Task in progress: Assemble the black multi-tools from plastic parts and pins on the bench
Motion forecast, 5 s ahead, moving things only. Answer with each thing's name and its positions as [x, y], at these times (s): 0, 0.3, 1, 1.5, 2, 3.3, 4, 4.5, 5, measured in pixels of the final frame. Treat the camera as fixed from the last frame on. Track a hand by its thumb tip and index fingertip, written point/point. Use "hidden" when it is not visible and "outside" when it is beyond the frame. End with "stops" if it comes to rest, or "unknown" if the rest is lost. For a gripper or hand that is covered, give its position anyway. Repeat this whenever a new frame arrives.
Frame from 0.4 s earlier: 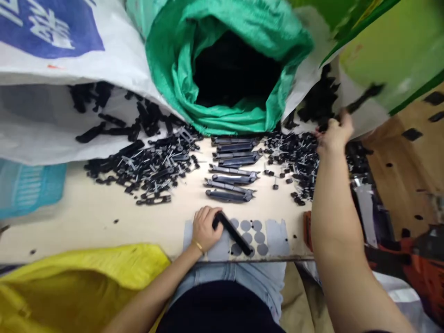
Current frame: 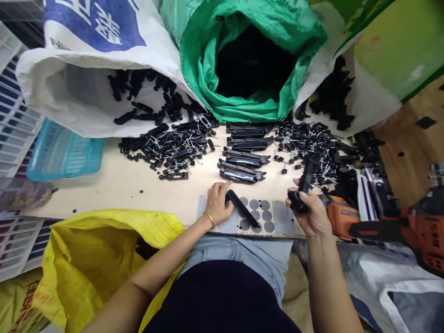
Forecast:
black hinged plastic arm: [241, 209] [244, 206] [248, 215] [249, 222] [249, 218] [255, 229] [253, 208] [245, 195] [237, 193]
black forked plastic arm: [304, 183] [293, 200] [282, 198] [279, 198] [282, 201] [283, 200] [285, 196] [276, 204] [268, 204]
metal pin with black knob: hidden hidden hidden hidden hidden hidden hidden [285, 170] [278, 187]
left hand: [231, 203]/[235, 187] [245, 213]/[247, 207] [254, 219]/[252, 216] [251, 232]/[252, 224] [255, 224]/[254, 218] [257, 237]/[256, 232] [250, 216]/[251, 208] [243, 196]/[249, 191] [193, 161]/[197, 160]
right hand: [297, 192]/[298, 186] [283, 198]/[281, 201] [267, 200]/[269, 206] [264, 199]/[262, 206] [269, 203]/[263, 209] [268, 199]/[263, 212] [273, 195]/[267, 200] [283, 169]/[285, 166] [282, 189]/[280, 186]

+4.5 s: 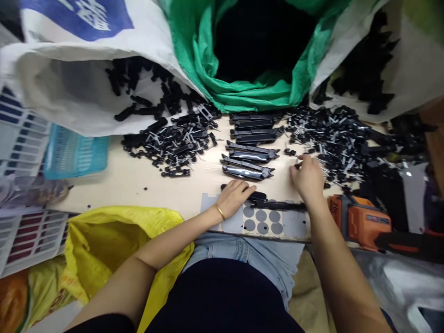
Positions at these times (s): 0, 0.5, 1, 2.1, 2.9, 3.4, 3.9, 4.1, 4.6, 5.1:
black hinged plastic arm: [248, 194] [239, 192] [239, 192] [250, 193] [249, 190] [246, 189] [246, 188] [245, 190] [244, 194] [259, 212]
black forked plastic arm: [283, 205] [273, 205] [273, 205] [285, 198] [280, 204] [285, 202] [285, 196] [287, 203] [286, 204] [305, 211]
metal pin with black knob: [296, 166] [285, 187] [279, 191] hidden hidden hidden hidden hidden hidden hidden
small black knob nut: hidden [195, 155] [192, 160] hidden hidden [224, 185] [224, 185] [225, 185] [225, 189] hidden
left hand: [246, 195]/[253, 189] [192, 158]/[198, 156] [194, 164]/[198, 157] [245, 192]/[246, 188] [236, 180]/[235, 178] [228, 189]/[229, 183] [228, 188]/[229, 184] [228, 188]/[229, 183] [229, 194]/[228, 186] [247, 215]/[248, 210]
right hand: [294, 166]/[295, 162] [290, 189]/[289, 185] [281, 193]/[279, 189] [264, 201]/[266, 188] [300, 181]/[297, 171] [272, 191]/[280, 187] [272, 187]/[277, 184] [267, 195]/[267, 192] [267, 207]/[262, 196] [296, 204]/[284, 204]

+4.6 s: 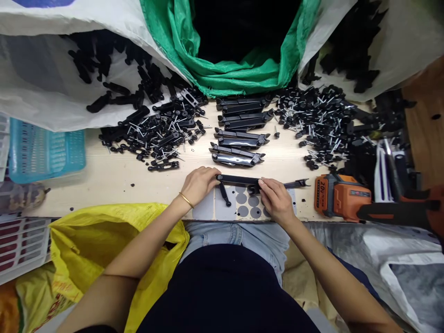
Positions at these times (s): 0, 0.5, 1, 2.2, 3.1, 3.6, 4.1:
black hinged plastic arm: [239, 180] [254, 197] [252, 207] [255, 190] [270, 222] [243, 178] [241, 170]
black forked plastic arm: [280, 187] [298, 191] [293, 179] [291, 174] [292, 215] [253, 175] [247, 163]
orange cordless drill: [388, 209] [388, 209] [388, 209] [388, 209] [388, 209] [420, 207] [338, 130]
left hand: [223, 181]/[222, 174] [242, 201]/[243, 196] [258, 215]/[252, 212] [243, 196]/[248, 175] [293, 244]/[292, 203] [268, 185]/[271, 160] [270, 123]/[254, 103]
right hand: [261, 191]/[256, 181] [290, 185]/[278, 187] [278, 176]/[268, 190] [291, 174]/[283, 171] [262, 204]/[251, 202] [382, 200]/[384, 184] [307, 116]/[302, 116]

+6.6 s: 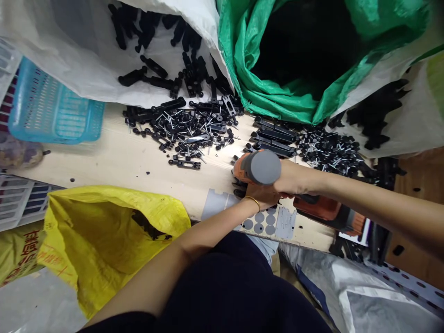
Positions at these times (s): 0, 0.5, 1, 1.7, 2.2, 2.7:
orange cordless drill: hidden [295, 230] [374, 205] [378, 150] [376, 165] [374, 198]
left hand: [283, 188]/[279, 187] [275, 203]/[276, 180] [282, 189]/[282, 167] [284, 146]/[283, 129] [283, 147]/[284, 130] [274, 158]/[278, 140]

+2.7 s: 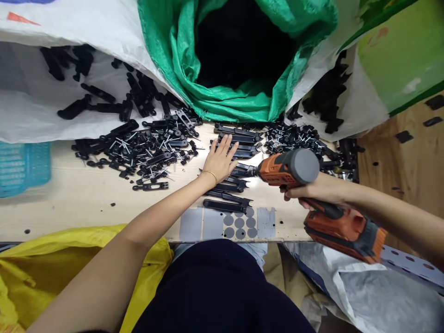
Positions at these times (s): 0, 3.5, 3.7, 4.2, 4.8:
black hinged plastic arm: [225, 206] [227, 208] [226, 207] [220, 282] [226, 262]
black forked plastic arm: [230, 198] [232, 203] [231, 202] [232, 275] [235, 250]
orange cordless drill: [316, 192] [381, 264] stops
left hand: [238, 160]/[239, 142] [237, 214]/[242, 202] [229, 214]/[231, 206] [242, 265]/[241, 265] [243, 251]/[243, 231]
right hand: [287, 196]/[282, 189] [310, 275]/[319, 276] [254, 237]/[259, 229] [252, 247]/[251, 241] [253, 229]/[256, 239]

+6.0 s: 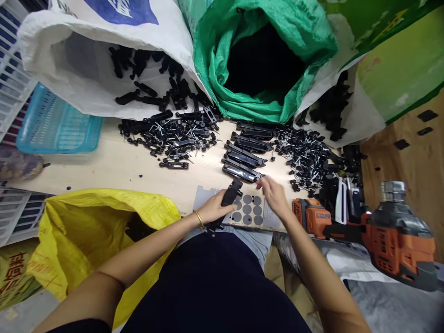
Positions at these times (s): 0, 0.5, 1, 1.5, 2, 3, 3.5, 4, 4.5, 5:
black hinged plastic arm: [226, 202] [213, 194] [213, 194] [213, 194] [213, 194] [213, 194] [213, 194] [217, 187] [214, 191] [214, 191]
black forked plastic arm: [231, 194] [205, 192] [205, 192] [205, 192] [205, 192] [205, 192] [205, 192] [209, 177] [205, 164] [205, 164]
folded black multi-tool: [241, 172] [241, 172] [241, 172] [241, 172] [241, 172] [241, 172] [243, 167] [239, 164] [231, 167] [245, 169]
folded black multi-tool: [245, 156] [251, 150] [258, 187] [242, 195] [249, 210] [219, 223] [196, 197] [203, 189] [194, 178] [194, 178]
left hand: [235, 206]/[233, 198] [236, 139]/[234, 135] [259, 226]/[261, 175] [237, 216]/[251, 190] [245, 251]/[250, 194] [210, 226]/[227, 201] [201, 196]/[190, 179] [213, 194]/[198, 176] unknown
right hand: [258, 177]/[256, 185] [266, 164]/[265, 164] [278, 169]/[278, 174] [264, 187]/[261, 184] [270, 183]/[266, 201] [237, 191]/[237, 206] [255, 180]/[256, 180] [246, 177]/[249, 177] [247, 180]/[247, 180] [234, 183]/[241, 201]

